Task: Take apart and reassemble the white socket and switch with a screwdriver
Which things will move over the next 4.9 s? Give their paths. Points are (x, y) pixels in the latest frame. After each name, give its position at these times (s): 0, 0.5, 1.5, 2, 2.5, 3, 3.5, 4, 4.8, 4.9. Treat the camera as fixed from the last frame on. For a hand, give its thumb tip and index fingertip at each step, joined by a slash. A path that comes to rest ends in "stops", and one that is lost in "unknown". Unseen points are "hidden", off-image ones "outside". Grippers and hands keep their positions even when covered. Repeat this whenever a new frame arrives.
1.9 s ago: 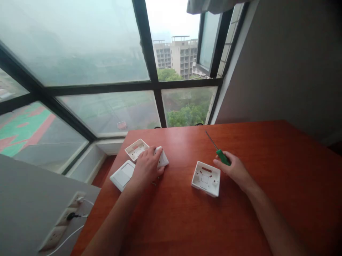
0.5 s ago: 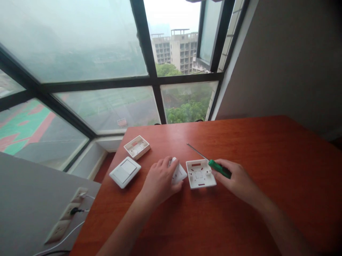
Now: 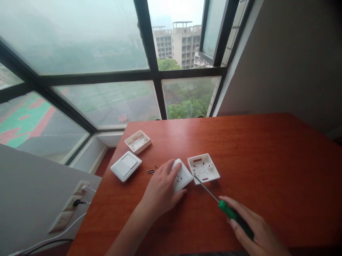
green-handled screwdriver: (224, 206) (222, 220) (220, 221) (223, 199) (225, 181) (227, 166) (209, 159) stops
white socket back box: (204, 169) (204, 169) (204, 169) (204, 169) (204, 169) (204, 169) (203, 175) stops
grey and white socket module: (180, 176) (181, 180) (181, 181) (182, 181) (182, 181) (184, 179) (200, 170) stops
white socket cover frame: (181, 175) (182, 179) (182, 178) (175, 150) stops
left hand: (182, 191)/(181, 165) (185, 193)/(184, 169) (185, 189)/(185, 168) (179, 159)/(178, 142) (184, 168)/(183, 151) (180, 191)/(184, 166) (202, 185)/(204, 157) (205, 189)/(206, 159) (202, 183)/(207, 160) (202, 183)/(207, 161)
right hand: (232, 219)/(221, 200) (235, 236)/(222, 215) (228, 226)/(215, 214) unknown

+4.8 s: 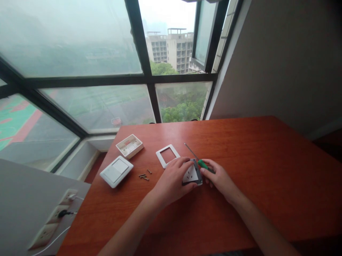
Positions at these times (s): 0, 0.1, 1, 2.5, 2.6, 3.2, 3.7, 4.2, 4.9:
small metal screw: (142, 175) (142, 175) hidden hidden hidden (168, 175) (182, 170) hidden hidden
left hand: (194, 186)/(198, 163) (194, 186)/(198, 164) (148, 178)/(153, 173) (157, 181)/(157, 183) (157, 181)/(157, 184) (166, 179)/(166, 181) (183, 171)/(187, 173) (193, 168)/(196, 170) (196, 169)/(198, 172)

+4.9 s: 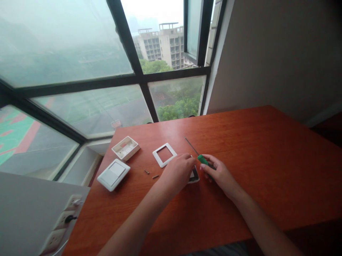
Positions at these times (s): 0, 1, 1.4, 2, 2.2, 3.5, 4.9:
green-handled screwdriver: (200, 158) (205, 156) (224, 147) (216, 161) (215, 161) (193, 151) (196, 153)
grey and white socket module: (193, 174) (186, 170) (184, 170) stops
left hand: (193, 166)/(196, 168) (186, 178)/(187, 163) (187, 185)/(186, 164) stops
right hand: (201, 164)/(199, 158) (209, 162)/(203, 156) (236, 153)/(231, 144) (220, 153)/(222, 152) (217, 153)/(220, 153) (182, 143)/(186, 136) (193, 147)/(193, 139)

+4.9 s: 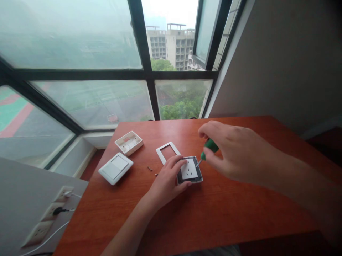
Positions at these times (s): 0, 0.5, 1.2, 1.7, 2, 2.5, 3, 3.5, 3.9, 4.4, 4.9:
right hand: (204, 147)/(204, 139) (204, 146)/(202, 139) (204, 144)/(202, 133) (199, 140)/(205, 134) (202, 144)/(198, 131) (197, 143)/(204, 141) (203, 146)/(195, 138) (204, 145)/(198, 138) (206, 146)/(196, 134) (203, 143)/(203, 136) (203, 143)/(210, 139)

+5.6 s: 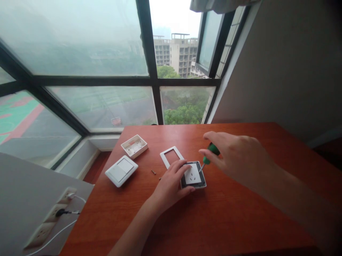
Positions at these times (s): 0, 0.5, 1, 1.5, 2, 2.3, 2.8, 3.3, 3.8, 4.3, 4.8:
green-handled screwdriver: (207, 159) (209, 159) (210, 159) (208, 161) (208, 160) (211, 159) (211, 159) (212, 152) (210, 156) (210, 158) (211, 159)
left hand: (193, 190)/(193, 168) (192, 190)/(193, 168) (193, 190)/(193, 168) (193, 190)/(193, 168) (192, 190)/(193, 168) (192, 191)/(193, 168) (192, 190)/(193, 168) (193, 191)/(193, 168) (160, 181)/(163, 177) (164, 189)/(167, 192) (166, 185)/(171, 185)
right hand: (205, 149)/(207, 140) (205, 149)/(210, 138) (206, 147)/(213, 140) (216, 159)/(200, 149) (209, 156)/(211, 149) (206, 150)/(224, 148) (210, 152)/(218, 148) (216, 143)/(225, 144) (222, 158)/(215, 161) (216, 163)/(213, 168) (216, 164)/(213, 168)

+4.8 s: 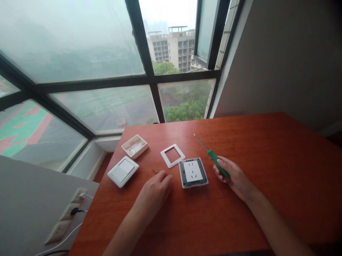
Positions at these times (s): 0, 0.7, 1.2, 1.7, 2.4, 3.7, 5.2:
green-handled screwdriver: (212, 155) (211, 156) (211, 156) (211, 156) (217, 149) (203, 161) (186, 154)
left hand: (167, 184)/(173, 183) (183, 170)/(186, 172) (183, 171)/(186, 173) (183, 172)/(186, 173) (192, 187)/(184, 160) unknown
right hand: (218, 160)/(215, 164) (217, 163)/(212, 164) (217, 163)/(212, 163) (216, 163)/(212, 164) (232, 157)/(227, 147) (208, 156)/(208, 155) (182, 150)/(183, 144)

